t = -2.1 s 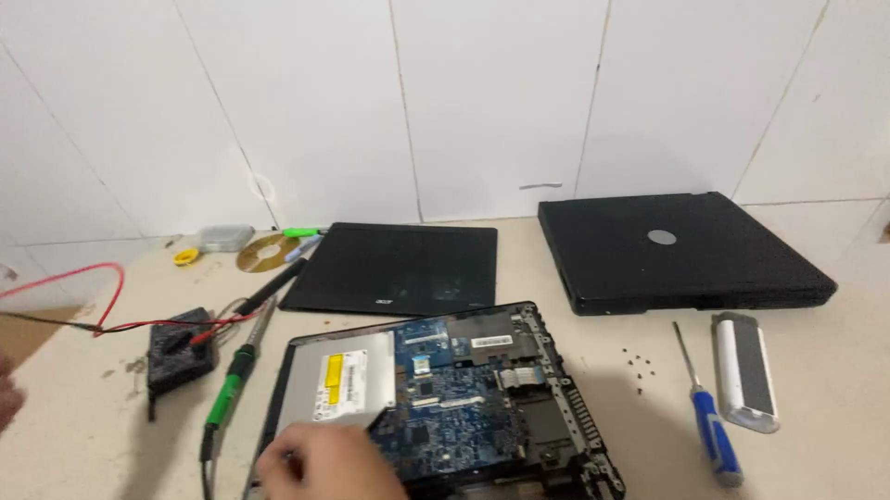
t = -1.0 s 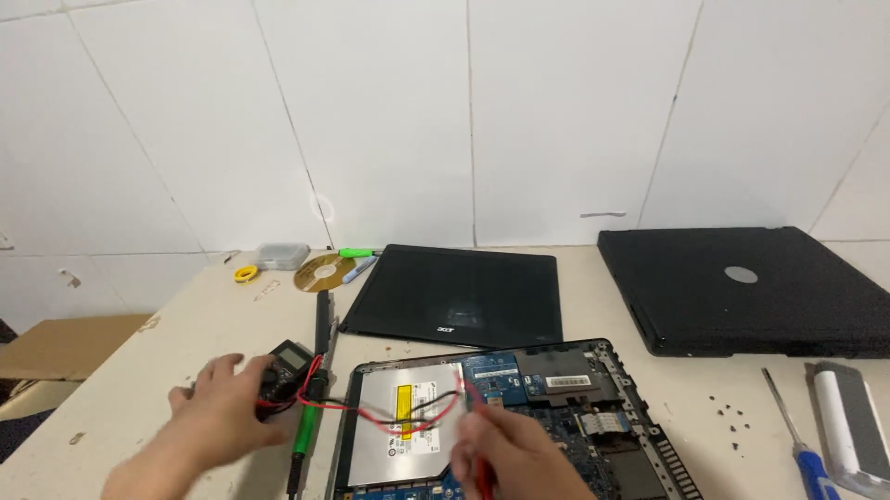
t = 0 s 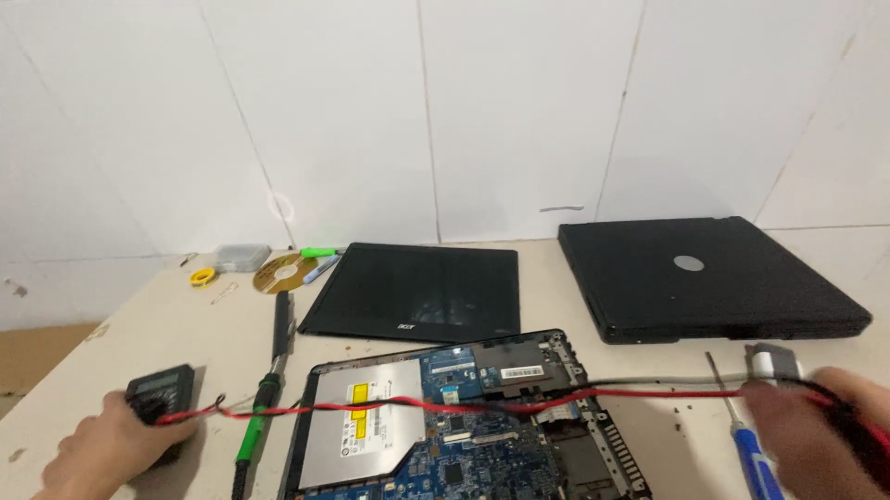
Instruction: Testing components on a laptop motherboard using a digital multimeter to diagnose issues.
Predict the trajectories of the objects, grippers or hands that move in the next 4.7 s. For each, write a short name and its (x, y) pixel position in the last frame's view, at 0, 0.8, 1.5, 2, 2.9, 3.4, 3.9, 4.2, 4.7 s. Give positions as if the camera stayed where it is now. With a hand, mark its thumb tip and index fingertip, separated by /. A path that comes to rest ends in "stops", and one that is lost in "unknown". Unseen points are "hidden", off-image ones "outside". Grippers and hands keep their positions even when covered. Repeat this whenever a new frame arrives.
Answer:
black digital multimeter: (161, 406) (173, 423) stops
red test probe with lead: (865, 428) (438, 353) (397, 368) (423, 383) (355, 461) (298, 448) (275, 469) (283, 464) (276, 462)
black test probe with lead: (839, 410) (463, 383) (405, 381) (431, 373) (420, 436) (376, 458) (349, 468) stops
left hand: (211, 411)/(124, 415) (456, 467)/(470, 432) (391, 414)/(418, 381) (405, 419)/(429, 416) (360, 420)/(349, 459) (287, 393)/(299, 435) (271, 408)/(277, 454) (281, 405)/(285, 451) (273, 407)/(270, 454)
right hand: (740, 395)/(763, 373) (437, 414)/(428, 415) (371, 386)/(365, 360) (412, 395)/(427, 408) (415, 398)/(441, 412) (377, 421)/(372, 453) (339, 446)/(342, 464) (336, 456)/(339, 470) (334, 451)/(336, 470)

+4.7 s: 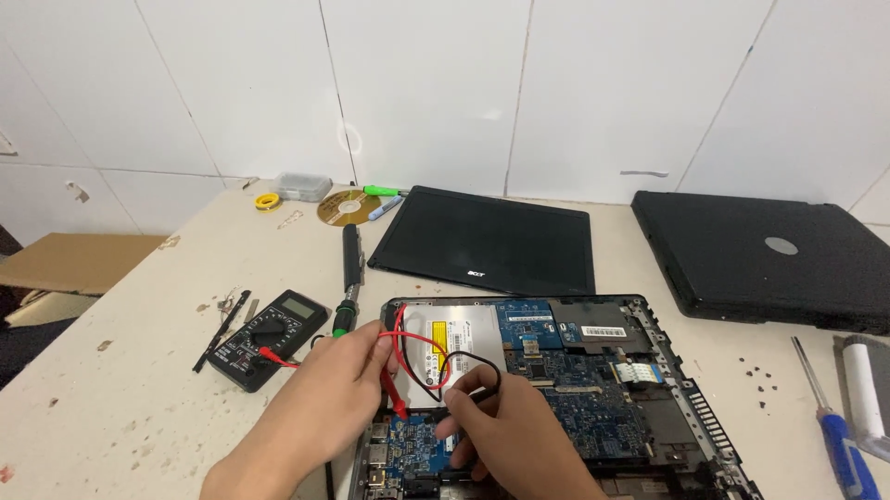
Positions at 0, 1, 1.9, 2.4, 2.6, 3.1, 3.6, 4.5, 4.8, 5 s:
red test probe with lead: (392, 389) (401, 389) (403, 392) (405, 393) stops
left hand: (389, 336)/(385, 381) (401, 340)/(395, 383) (400, 344)/(393, 386) (408, 346)/(399, 380) (409, 344)/(403, 383) (409, 345)/(400, 385) (411, 345)/(400, 385) (414, 345)/(408, 383) (419, 346)/(410, 391) (420, 346)/(411, 389)

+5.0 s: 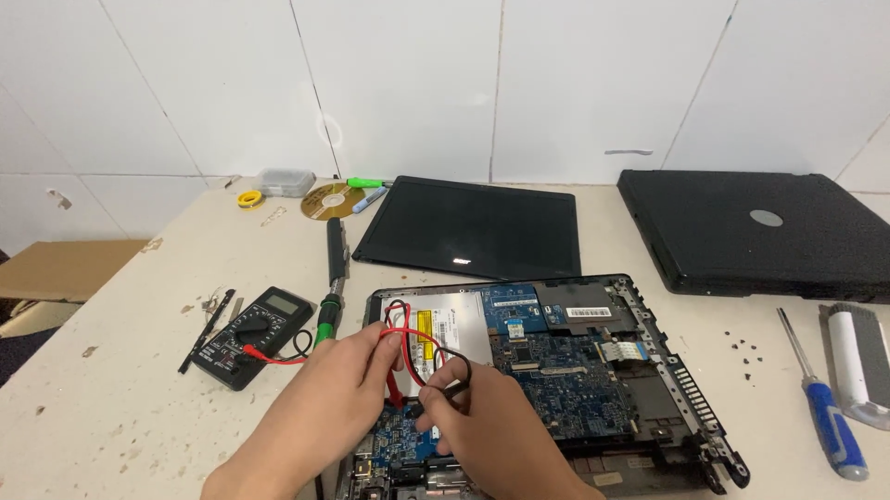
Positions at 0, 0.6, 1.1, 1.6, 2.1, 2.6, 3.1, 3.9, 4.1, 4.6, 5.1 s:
left hand: (398, 335)/(392, 378) (401, 336)/(390, 381) (399, 338)/(392, 379) (398, 339)/(394, 375) (398, 337)/(394, 377) (402, 338)/(393, 375) (398, 333)/(394, 371) (396, 332)/(397, 369) (398, 331)/(394, 370) (398, 337)/(398, 349) (399, 340)/(400, 334)

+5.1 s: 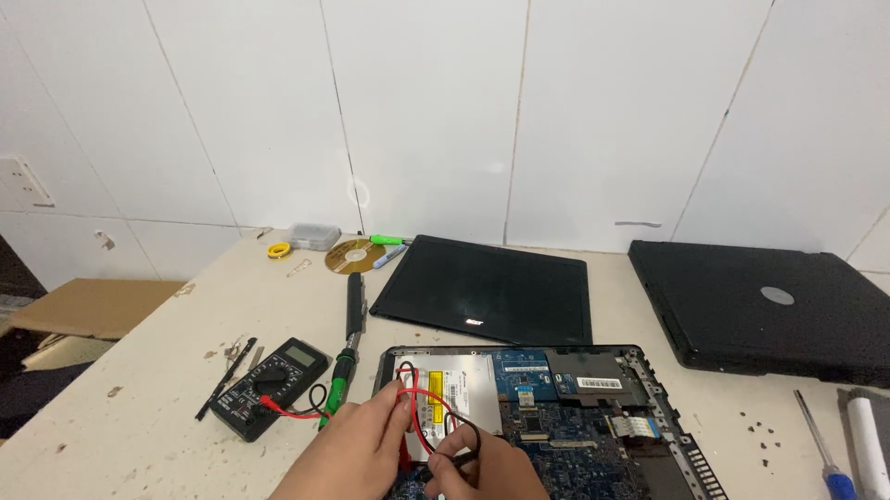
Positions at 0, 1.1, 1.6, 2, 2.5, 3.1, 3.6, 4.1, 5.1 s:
red test probe with lead: (405, 449) (406, 450) (407, 445) (405, 445) (406, 443) (408, 446) (408, 442) (433, 429) (430, 416)
black test probe with lead: (452, 462) (459, 461) (461, 457) (446, 462) (448, 460) (451, 462) (452, 460) (468, 452) hidden
left hand: (411, 402)/(412, 395) (418, 402)/(414, 398) (421, 399)/(415, 398) (414, 404)/(418, 400) (417, 403)/(414, 422) (422, 406)/(428, 413) (408, 404)/(413, 422) (434, 447)/(435, 448) (452, 402)/(421, 429)
right hand: (429, 457)/(436, 464) (424, 466)/(435, 453) (436, 467)/(435, 449) (427, 457)/(435, 466) (430, 452)/(432, 466) (433, 457)/(432, 476) (432, 451)/(433, 472) (440, 450)/(454, 458) unknown

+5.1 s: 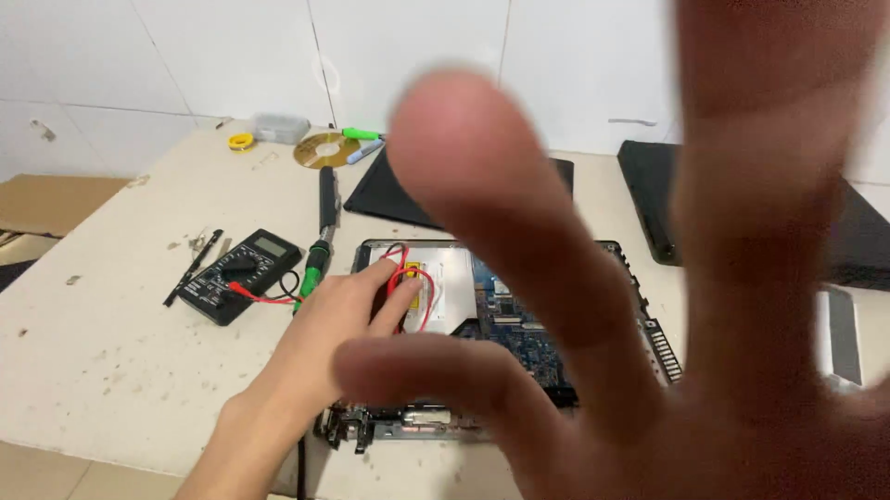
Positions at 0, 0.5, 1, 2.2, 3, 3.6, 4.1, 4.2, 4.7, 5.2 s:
red test probe with lead: (394, 299) (392, 292) (383, 342) (352, 329) (359, 331) (346, 335) (349, 336) (351, 336) (352, 325) (353, 326)
left hand: (417, 284)/(385, 311) (412, 287)/(383, 323) (405, 282)/(393, 301) (364, 283)/(348, 311) (373, 292)/(363, 324) (377, 299)/(319, 328) (373, 293)/(328, 330) (371, 294)/(340, 328) (352, 284)/(340, 312) (348, 284)/(343, 310)

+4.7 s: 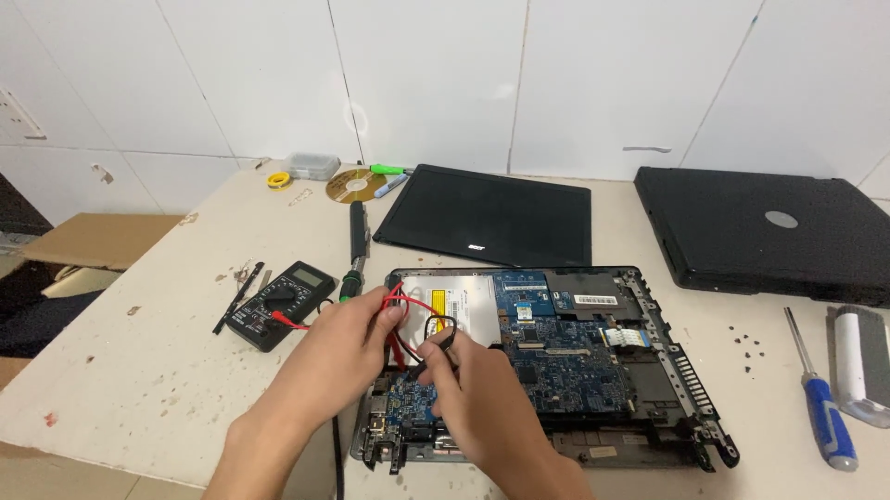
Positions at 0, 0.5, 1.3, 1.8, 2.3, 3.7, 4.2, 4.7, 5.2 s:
red test probe with lead: (396, 349) (396, 349) (391, 352) (395, 352) (396, 354) (396, 356) (396, 356) (418, 368) (406, 363)
black test probe with lead: (432, 354) (433, 356) (430, 358) (431, 358) (429, 359) (427, 364) (428, 364) (453, 344) (467, 361)
left hand: (396, 310)/(386, 337) (393, 310)/(387, 335) (391, 313)/(389, 339) (392, 312)/(386, 340) (392, 314)/(388, 341) (394, 315)/(387, 344) (394, 315)/(389, 342) (437, 325)/(400, 356) (436, 333)/(388, 359)
right hand: (422, 344)/(423, 363) (423, 346)/(422, 363) (421, 347)/(422, 368) (420, 349)/(420, 368) (419, 349)/(420, 367) (421, 352)/(419, 372) (420, 353)/(419, 370) (431, 334)/(436, 364) (465, 317)/(448, 345)

